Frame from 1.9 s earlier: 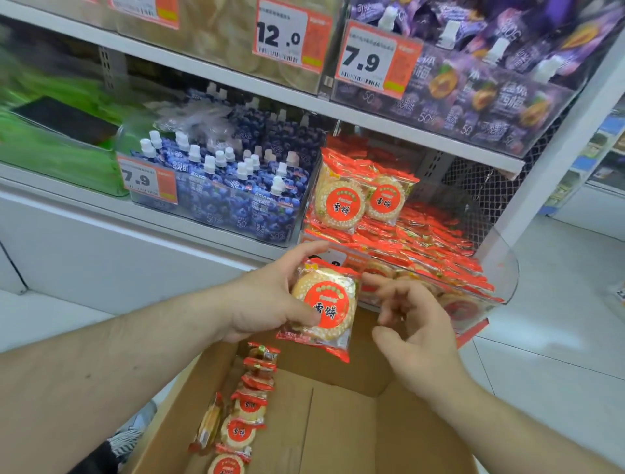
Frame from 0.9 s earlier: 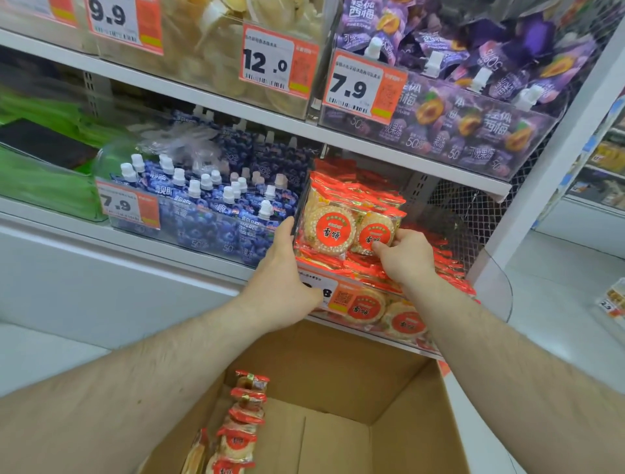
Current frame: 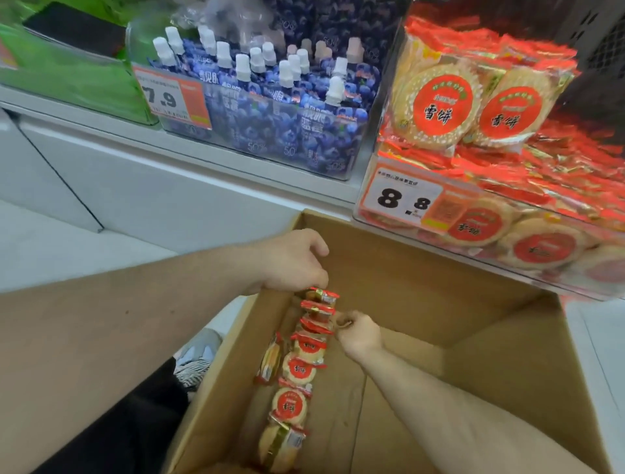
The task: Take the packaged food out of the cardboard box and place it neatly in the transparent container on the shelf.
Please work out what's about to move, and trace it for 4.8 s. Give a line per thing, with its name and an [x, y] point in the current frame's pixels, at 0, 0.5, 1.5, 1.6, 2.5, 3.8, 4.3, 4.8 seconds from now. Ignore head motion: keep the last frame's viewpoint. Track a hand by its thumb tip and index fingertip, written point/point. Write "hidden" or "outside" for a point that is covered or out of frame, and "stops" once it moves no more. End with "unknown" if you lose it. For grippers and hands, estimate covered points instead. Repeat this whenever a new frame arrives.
red rice cracker packet: [317, 313] [325, 316] [310, 245] [308, 246] hidden hidden hidden hidden
red rice cracker packet: hidden hidden [313, 314] [320, 317] [404, 267] [528, 121] [521, 130] [517, 129]
left hand: [326, 281]/[329, 251] [321, 289]/[319, 263] [309, 260]/[322, 229] [304, 260]/[321, 228] [381, 295]/[405, 205] [429, 218]/[407, 83] [390, 214]/[364, 148] [335, 272]/[332, 239]
right hand: [339, 326]/[334, 324] [336, 341]/[337, 337] [324, 327]/[321, 319] [331, 331]/[329, 323] [421, 323]/[433, 319] [532, 127]/[589, 85] [510, 153]/[547, 137] [351, 308]/[347, 309]

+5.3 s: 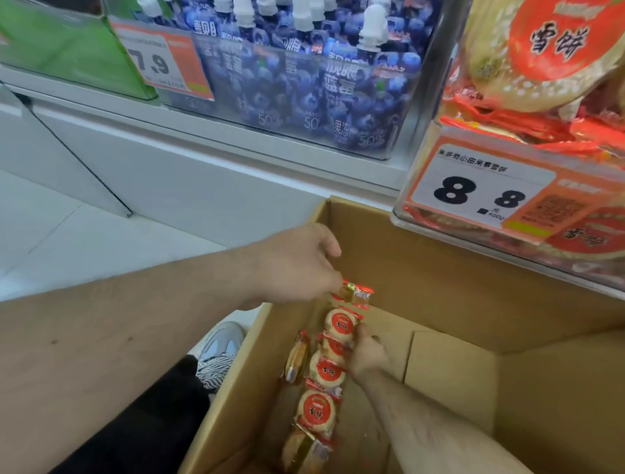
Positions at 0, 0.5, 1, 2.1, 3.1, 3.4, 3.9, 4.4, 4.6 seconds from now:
red rice cracker packet: [341, 324] [342, 283] [332, 279] [341, 287] hidden hidden hidden hidden hidden
red rice cracker packet: [335, 349] [335, 349] [338, 344] [345, 349] outside hidden outside outside outside
left hand: [340, 283]/[344, 256] [362, 273]/[362, 228] [332, 277]/[358, 240] [333, 306]/[369, 254] outside unknown
right hand: [346, 342]/[353, 327] [357, 316]/[363, 321] [337, 337]/[350, 344] [347, 350]/[351, 341] outside outside outside outside outside

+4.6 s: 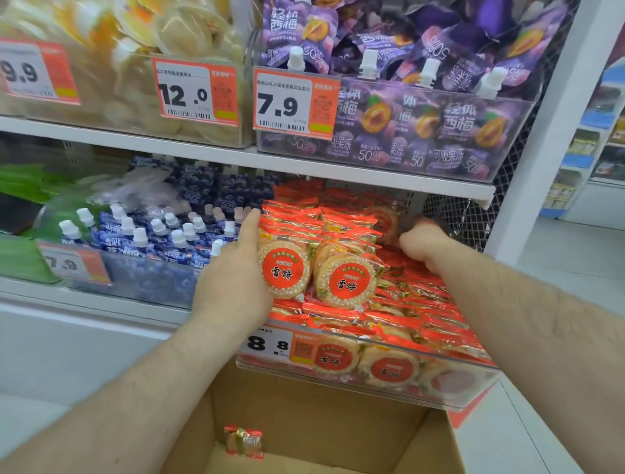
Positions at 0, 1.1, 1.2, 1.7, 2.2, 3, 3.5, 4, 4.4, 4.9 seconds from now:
red rice cracker packet: outside outside outside outside outside [196, 438] [204, 424] [258, 425] hidden hidden
red rice cracker packet: outside outside outside hidden hidden outside outside outside [294, 439] [426, 254]
left hand: [253, 280]/[247, 200] [223, 390]/[230, 344] [212, 413]/[226, 373] [189, 442]/[208, 405] [189, 436]/[205, 402] [175, 450]/[207, 386] [169, 457]/[212, 383] outside/[278, 369] [287, 471]/[304, 328] [281, 350]/[299, 313]
right hand: [403, 238]/[398, 237] [322, 329]/[356, 276] [272, 369]/[293, 302] outside outside/[238, 457] outside outside outside/[288, 434] [299, 444]/[307, 402] [420, 257]/[431, 247]

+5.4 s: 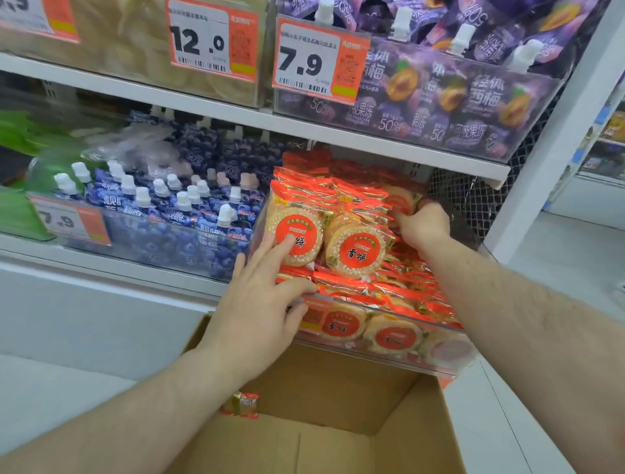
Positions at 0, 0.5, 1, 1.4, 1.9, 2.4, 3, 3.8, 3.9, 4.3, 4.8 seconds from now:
red rice cracker packet: outside outside outside outside outside [203, 415] [217, 402] [252, 406] [255, 401] hidden hidden
red rice cracker packet: outside outside outside outside outside outside outside [312, 426] [300, 421] [363, 344] [420, 219]
left hand: [302, 308]/[312, 294] [297, 305]/[304, 285] [243, 387]/[252, 386] [205, 436]/[221, 437] [208, 432]/[223, 422] [199, 426]/[208, 408] [204, 395]/[231, 390] [252, 413]/[280, 358] [262, 423]/[297, 341] [292, 361]/[310, 266] [296, 301]/[317, 275]
right hand: [391, 207]/[405, 216] [401, 221]/[416, 220] [295, 348]/[296, 347] outside outside [229, 466]/[230, 471] outside [315, 440]/[324, 409] [308, 422]/[311, 402] [380, 347]/[366, 320] [416, 217]/[426, 209]

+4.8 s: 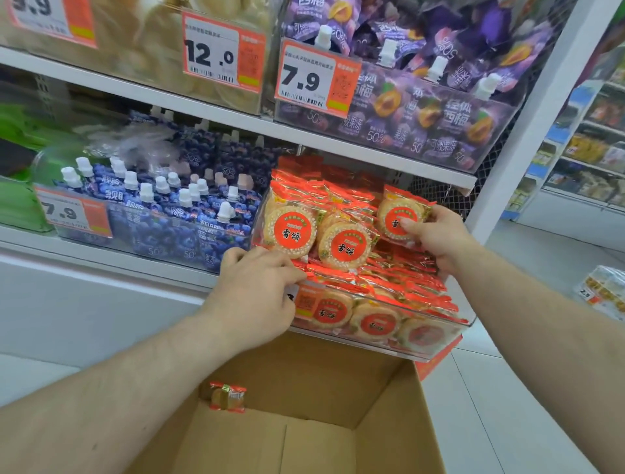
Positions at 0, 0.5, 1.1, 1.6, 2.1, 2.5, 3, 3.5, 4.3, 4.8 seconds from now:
red rice cracker packet: [401, 221] [382, 216] [381, 225] stops
red rice cracker packet: outside outside outside outside outside [189, 418] [191, 384] [194, 369] hidden hidden
red rice cracker packet: [228, 397] [228, 397] [228, 397] [228, 397] [228, 397] [225, 398] [223, 399] [254, 412] [290, 384] [375, 304]
left hand: [293, 288]/[311, 267] [292, 286]/[313, 265] [284, 318]/[294, 314] [190, 450]/[205, 444] [198, 423]/[218, 404] [196, 424]/[225, 368] [186, 390]/[216, 353] [186, 371]/[220, 339] [285, 386]/[299, 318] [326, 311]/[314, 234]
right hand: [398, 220]/[407, 213] [375, 221]/[384, 225] [412, 229]/[411, 226] outside outside [208, 414]/[195, 407] [223, 381]/[229, 386] [274, 437]/[286, 421] [310, 411]/[323, 412] [373, 299]/[374, 279]

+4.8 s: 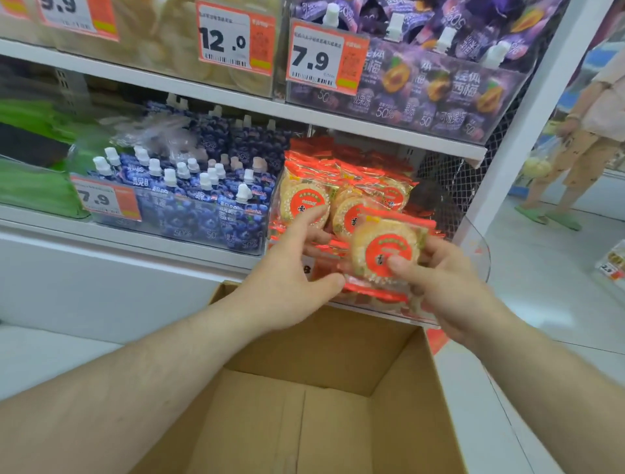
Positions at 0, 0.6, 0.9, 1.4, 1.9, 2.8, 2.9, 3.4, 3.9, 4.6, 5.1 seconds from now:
red rice cracker packet: [387, 253] [404, 202] [396, 204] stops
clear plastic bin of rice crackers: [373, 264] [373, 264] [373, 264] [373, 264] [373, 264] [380, 285] [380, 284] [369, 278] stops
left hand: [342, 275]/[329, 205] [298, 236]/[286, 209] [297, 237]/[285, 206] [288, 231]/[279, 203] [285, 221]/[278, 204] [295, 242]/[275, 216] [310, 231]/[281, 198] [299, 216]/[304, 186] [312, 227]/[297, 155] [311, 229]/[306, 164] [303, 219]/[322, 168]
right hand: [385, 263]/[386, 246] [400, 205]/[409, 200] [387, 212]/[401, 217] [365, 222]/[397, 194] [351, 231]/[401, 191] [343, 294]/[363, 287] [343, 294]/[362, 289] [258, 211]/[287, 175] [269, 122]/[296, 151] [290, 111]/[300, 130] [319, 147]/[335, 154]

